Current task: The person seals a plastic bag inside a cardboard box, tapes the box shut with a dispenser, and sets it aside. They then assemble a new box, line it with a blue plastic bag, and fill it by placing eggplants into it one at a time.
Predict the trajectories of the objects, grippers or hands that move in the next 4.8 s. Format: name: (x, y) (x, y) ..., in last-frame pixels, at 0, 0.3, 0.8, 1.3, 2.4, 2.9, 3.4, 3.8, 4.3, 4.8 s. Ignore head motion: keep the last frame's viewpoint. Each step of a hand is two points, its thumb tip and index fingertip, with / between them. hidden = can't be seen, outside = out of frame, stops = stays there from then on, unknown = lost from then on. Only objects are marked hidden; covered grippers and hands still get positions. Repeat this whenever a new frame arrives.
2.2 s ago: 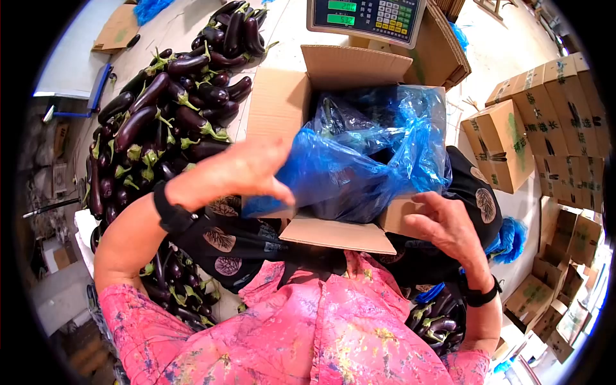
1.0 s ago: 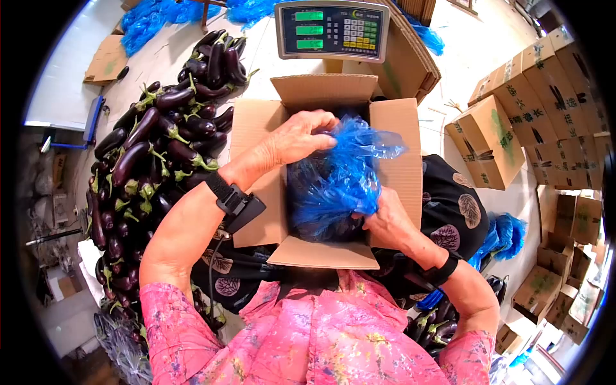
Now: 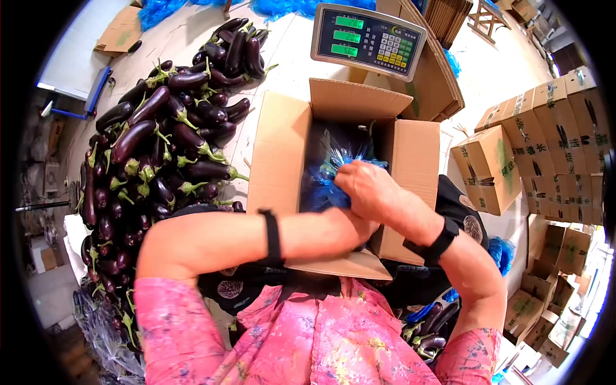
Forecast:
cardboard box: (345, 178) (345, 178) (345, 178) (345, 178) (345, 185) (341, 186) (342, 184) (341, 184) (329, 183) (322, 155)
blue plastic bag of eggplants: (339, 173) (347, 177) (341, 192) (340, 193) (338, 189) (356, 183) stops
left hand: (366, 229)/(372, 223) (357, 213)/(364, 216) (354, 167)/(361, 160) (353, 155)/(349, 154) (340, 111)/(345, 101) (341, 172)/(345, 146) (343, 210)/(348, 151) (336, 224)/(353, 157) (331, 219)/(352, 159) (283, 103)/(277, 77)
right hand: (353, 196)/(345, 188) (346, 215)/(342, 200) (367, 192)/(366, 187) (371, 152)/(367, 138) (342, 171)/(353, 163) (344, 249)/(354, 201) (351, 228)/(361, 198) (370, 206)/(393, 172) (328, 288)/(351, 222) (327, 226)/(337, 178)

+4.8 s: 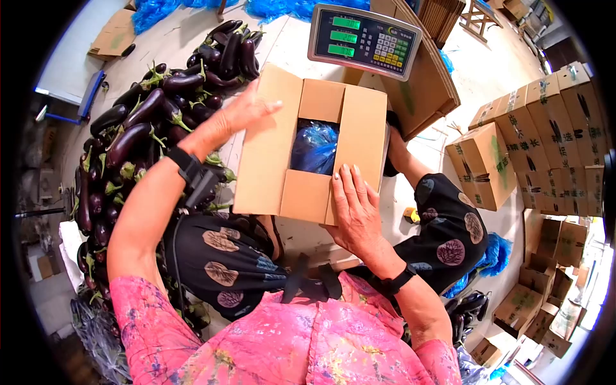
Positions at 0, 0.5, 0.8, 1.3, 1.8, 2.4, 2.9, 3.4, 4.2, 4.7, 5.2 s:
cardboard box: (322, 154) (334, 149) (336, 150) (338, 153) (336, 154) (344, 156) (346, 155) (340, 152) (330, 158) (328, 145) (328, 145)
yellow tape dispenser: (411, 215) (411, 215) (411, 215) (411, 215) (411, 215) (411, 215) (428, 221) (428, 211) (359, 108) (343, 118) (323, 123)
left hand: (283, 102)/(275, 77) (341, 135)/(345, 87) (343, 129)/(349, 91) (345, 123)/(349, 87) (352, 121)/(348, 87) (351, 112)/(351, 83) (350, 99)/(352, 80) (353, 99)/(349, 85) (349, 101)/(342, 89) (285, 84)/(305, 95) (274, 100)/(284, 113)
right hand: (328, 226)/(337, 177) (339, 217)/(340, 174) (342, 213)/(343, 173) (332, 228)/(349, 169) (332, 232)/(343, 171) (470, 207)/(477, 198) (431, 223)/(436, 209) (429, 223)/(434, 216) (351, 137)/(352, 95) (339, 149)/(349, 112) (329, 150)/(336, 113)

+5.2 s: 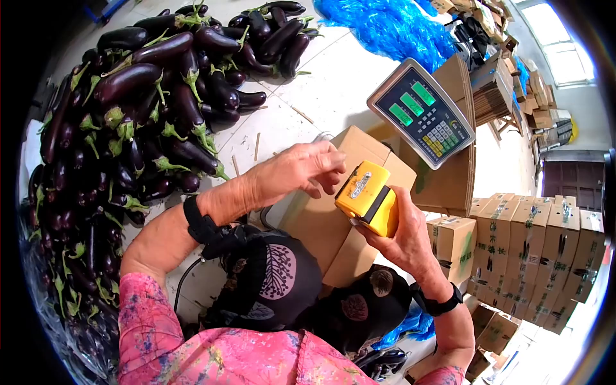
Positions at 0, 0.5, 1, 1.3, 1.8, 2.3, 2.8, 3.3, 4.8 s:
yellow tape dispenser: (369, 198) (384, 212) (404, 223) (418, 229) (424, 234) (409, 231) (409, 229) (398, 220) (369, 215)
left hand: (339, 154)/(340, 172) (351, 184)/(353, 195) (356, 197)/(359, 195) (372, 234)/(388, 217) (380, 238)/(398, 225) (381, 214)/(387, 222) (361, 193)/(374, 211) (367, 191)/(365, 205) (306, 180)/(305, 178)
right hand: (361, 226)/(384, 195) (371, 238)/(390, 202) (377, 250)/(392, 215) (380, 249)/(395, 227) (381, 260)/(393, 239) (379, 248)/(390, 225) (387, 244)/(391, 229) (375, 242)/(389, 214) (383, 243)/(392, 210)

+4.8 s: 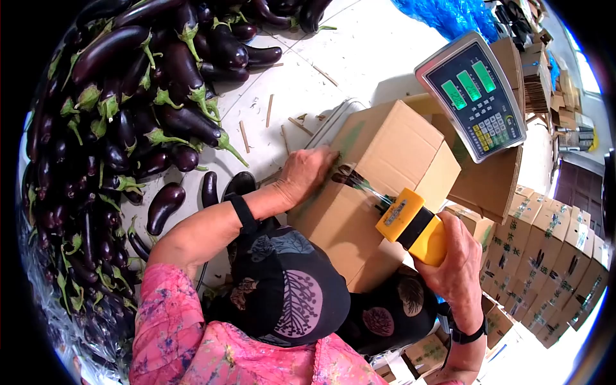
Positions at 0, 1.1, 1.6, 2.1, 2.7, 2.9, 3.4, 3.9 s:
cardboard box: (371, 193) (384, 195) (393, 207) (382, 209) (388, 208) (401, 211) (393, 211) (376, 182)
yellow tape dispenser: (414, 227) (413, 230) (412, 227) (413, 227) (432, 250) (420, 238) (436, 263) (372, 166)
left hand: (330, 159)/(328, 155) (393, 125)/(397, 97) (432, 162)/(452, 146) (425, 160)/(445, 142) (426, 161)/(449, 141) (433, 144)/(455, 111) (395, 151)/(395, 166) (375, 113)/(377, 110)
right hand: (419, 254)/(437, 218) (419, 255)/(441, 221) (421, 254)/(443, 223) (423, 251)/(445, 228) (433, 263)/(447, 243) (419, 250)/(432, 230) (434, 272)/(449, 253) (394, 195)/(406, 173)

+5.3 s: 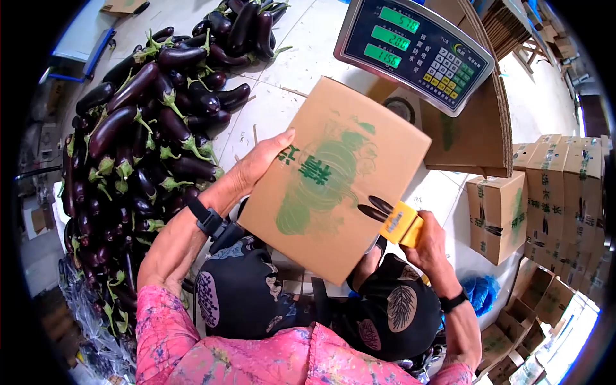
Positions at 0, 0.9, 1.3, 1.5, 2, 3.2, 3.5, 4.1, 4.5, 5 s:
cardboard box: (334, 178) (313, 159) (306, 154) (303, 155) (299, 154) (362, 204) (316, 200) (332, 192) (349, 188) (359, 196)
yellow tape dispenser: (402, 225) (308, 164) (386, 204) (393, 212) (409, 235) (452, 188) (386, 176) (478, 227) (448, 222) (459, 225)
left hand: (292, 128)/(311, 138) (273, 114)/(280, 117) (269, 110)/(273, 114) (269, 108)/(271, 115) (267, 105)/(269, 113) (355, 217)/(383, 184) (263, 186)/(275, 194) (268, 115)/(275, 107) (292, 113)/(303, 109) (345, 129)/(335, 85)
right hand: (404, 238)/(417, 214) (341, 197)/(360, 167) (388, 229)/(411, 209) (394, 230)/(411, 211) (408, 249)/(424, 238) (455, 182)/(452, 170) (387, 170)/(382, 162) (499, 224)/(471, 193) (463, 218)/(444, 211) (440, 254)/(464, 207)

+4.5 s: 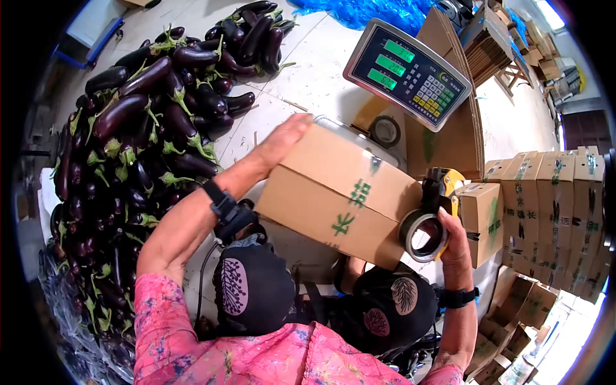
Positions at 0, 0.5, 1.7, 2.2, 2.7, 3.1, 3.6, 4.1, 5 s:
cardboard box: (342, 193) (353, 197) (353, 198) (353, 198) (353, 198) (353, 198) (353, 198) (351, 194) (345, 200)
yellow tape dispenser: (432, 214) (443, 205) (414, 175) (381, 163) (365, 177) (348, 169) (348, 172) (357, 174) (355, 179)
left hand: (309, 118)/(313, 117) (358, 131)/(352, 97) (364, 112)/(370, 135) (341, 133)/(351, 140) (236, 115)/(237, 123) (248, 125)/(250, 135) (297, 154)/(293, 155) (300, 140)/(300, 131) (339, 131)/(330, 108)
right hand: (444, 209)/(428, 206) (431, 226)/(446, 193) (391, 210)/(419, 168) (367, 198)/(397, 154) (363, 208)/(389, 174) (351, 199)/(372, 165) (349, 196)/(366, 165) (355, 199)/(370, 159) (368, 206)/(385, 173)

